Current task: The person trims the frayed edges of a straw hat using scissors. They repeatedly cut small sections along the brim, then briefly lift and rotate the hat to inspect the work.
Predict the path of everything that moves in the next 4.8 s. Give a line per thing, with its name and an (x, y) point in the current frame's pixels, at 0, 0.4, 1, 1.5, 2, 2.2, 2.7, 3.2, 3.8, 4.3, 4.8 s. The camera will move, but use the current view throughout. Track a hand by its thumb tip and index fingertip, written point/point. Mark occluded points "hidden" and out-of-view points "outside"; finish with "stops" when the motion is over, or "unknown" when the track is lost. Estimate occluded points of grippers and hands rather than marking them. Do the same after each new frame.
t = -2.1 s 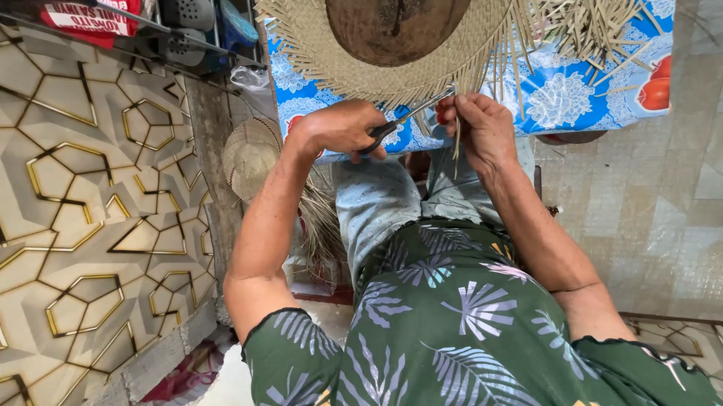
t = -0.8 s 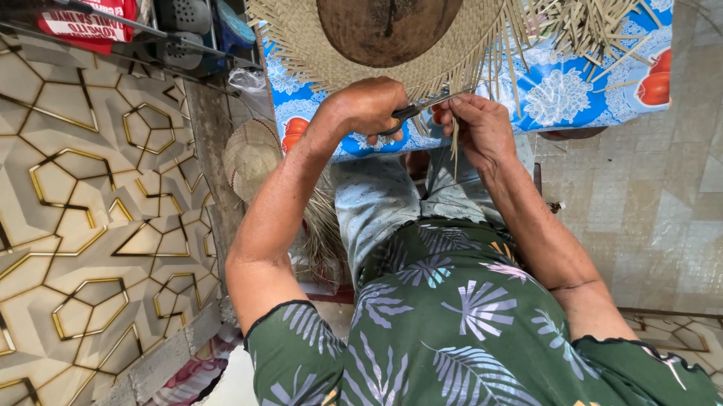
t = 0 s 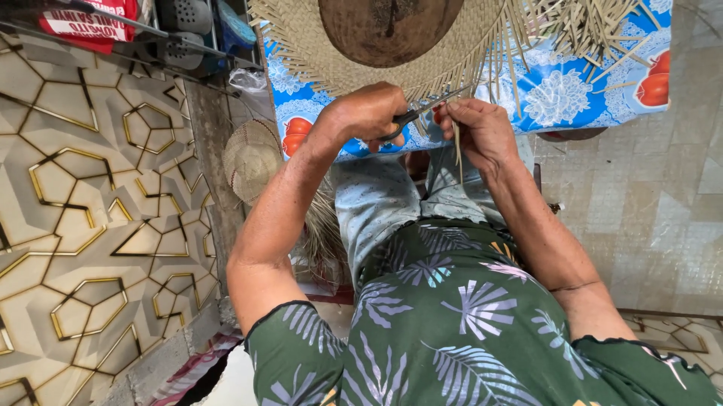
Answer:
black-handled scissors: (416, 113) (380, 131) (348, 147) (351, 164) (357, 167) (358, 166) (364, 163) (373, 143) (382, 134) (384, 134) (365, 152)
left hand: (403, 147)/(392, 141) (373, 167)/(358, 160) (361, 183)/(356, 171) (364, 199)/(362, 180) (369, 202)/(366, 181) (371, 201)/(368, 181) (370, 198)/(358, 189) (381, 176)/(360, 171) (390, 166)/(362, 166) (389, 163)/(368, 167) (369, 184)/(353, 183)
right hand: (448, 104)/(444, 108) (587, 0)/(587, 4) (559, 10)/(558, 3) (415, 120)/(424, 104) (411, 122)/(425, 126) (410, 132)/(420, 127) (412, 107)/(413, 113) (413, 111)/(414, 114) (411, 109)/(412, 114) (414, 110)/(413, 114) (504, 82)/(492, 86)

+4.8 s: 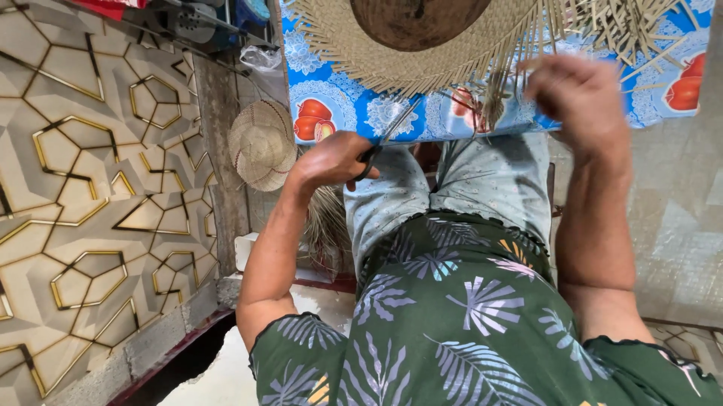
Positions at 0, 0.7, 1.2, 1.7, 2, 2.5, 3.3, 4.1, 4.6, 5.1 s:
black-handled scissors: (381, 142) (374, 146) (375, 157) (382, 156) (382, 156) (388, 155) (415, 133) (421, 127) (417, 132) (389, 144)
left hand: (383, 175)/(367, 173) (382, 184)/(369, 178) (383, 194)/(373, 186) (389, 193)/(381, 182) (387, 195)/(381, 184) (394, 192)/(383, 185) (421, 167)/(404, 164) (432, 151)/(412, 154) (424, 163)/(408, 164) (392, 179)/(384, 177)
right hand: (532, 79)/(521, 83) (474, 103)/(471, 95) (445, 93)/(464, 100) (448, 122)/(452, 108) (444, 91)/(450, 99) (444, 90)/(447, 96) (455, 98)/(452, 104) (454, 97)/(453, 104) (475, 114)/(472, 118) unknown

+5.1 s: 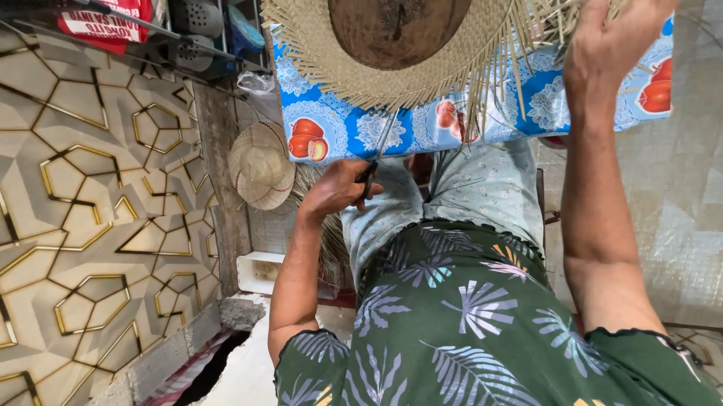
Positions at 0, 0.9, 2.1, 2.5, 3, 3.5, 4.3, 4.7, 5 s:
black-handled scissors: (377, 157) (377, 164) (389, 168) (391, 168) (405, 161) (410, 154) (412, 151) stops
small bunch of straw strands: hidden hidden (459, 113) (452, 122) (456, 128) (463, 113) (469, 109) (478, 99) (478, 99)
left hand: (382, 189)/(374, 189) (385, 199)/(374, 196) (395, 207)/(390, 193) (397, 206)/(375, 203) (407, 196)/(391, 193) (415, 186)/(399, 183) (414, 185)/(399, 182) (418, 183)/(399, 181) (424, 180)/(404, 180)

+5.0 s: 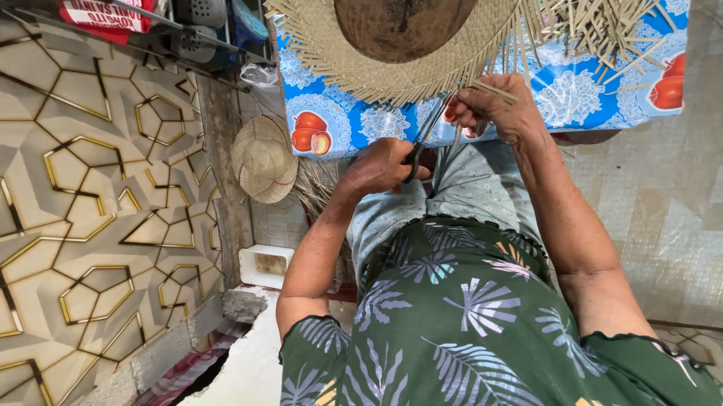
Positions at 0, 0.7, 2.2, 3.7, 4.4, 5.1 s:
black-handled scissors: (420, 142) (435, 129) (403, 152) (445, 141) (455, 142) (457, 132)
left hand: (427, 174)/(407, 174) (442, 159)/(421, 161) (411, 180)/(401, 183) (453, 172)/(439, 171) (466, 167)/(456, 170) (471, 157)/(463, 157)
right hand: (456, 94)/(453, 106) (460, 96)/(460, 106) outside/(649, 27) (471, 88)/(476, 102) stops

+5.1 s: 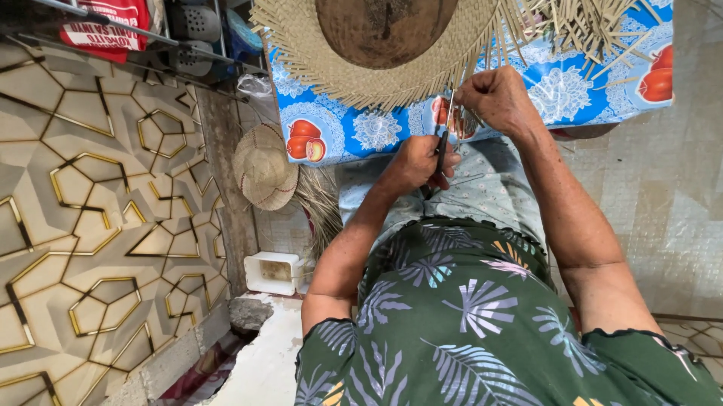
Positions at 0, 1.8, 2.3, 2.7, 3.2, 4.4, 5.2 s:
black-handled scissors: (445, 134) (378, 37) (366, 27) (360, 126) (380, 141) (373, 158) (381, 163)
woven straw hat with frayed brim: (386, 47) (384, 44) (380, 58) stops
round wooden hat block: (386, 24) (386, 14) (379, 29) (378, 38) stops
left hand: (460, 158)/(453, 159) (392, 23)/(370, 17) (386, 25)/(352, 1) (388, 123)/(370, 115) (412, 145)/(387, 131) (403, 166)/(377, 149) (408, 181)/(385, 159)
right hand: (456, 91)/(465, 109) (474, 16)/outside (441, 84)/(445, 65) (505, 102)/(514, 104) (464, 134)/(454, 116) (437, 108)/(439, 108) (432, 104)/(436, 113)

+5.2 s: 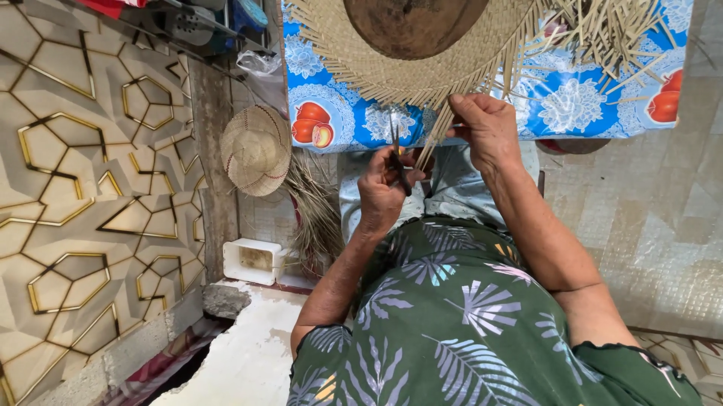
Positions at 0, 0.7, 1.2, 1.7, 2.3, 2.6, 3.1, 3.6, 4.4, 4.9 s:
black-handled scissors: (396, 152) (399, 153) (391, 139) (389, 138) (410, 112) (413, 110) (413, 111) (410, 114) (377, 126) (402, 126)
long straw strands: (436, 133) (435, 130) (439, 141) (440, 151) (442, 151) (443, 151) (449, 153) (448, 153) (452, 120) (459, 140)
left hand: (422, 173)/(401, 148) (423, 175)/(405, 149) (401, 170)/(393, 145) (375, 174)/(366, 159) (388, 140)/(373, 128) (393, 141)/(376, 131) (378, 121)/(377, 134) (378, 126)/(380, 137) (371, 156)/(365, 142) (388, 168)/(379, 153)
right hand: (453, 97)/(456, 107) (459, 107)/(452, 106) (446, 98)/(450, 103) (444, 112)/(444, 116) (445, 114)/(442, 118) (444, 113)/(443, 117) (446, 116)/(443, 121) (443, 121)/(442, 127) (476, 94)/(470, 101) (462, 101)/(466, 110)

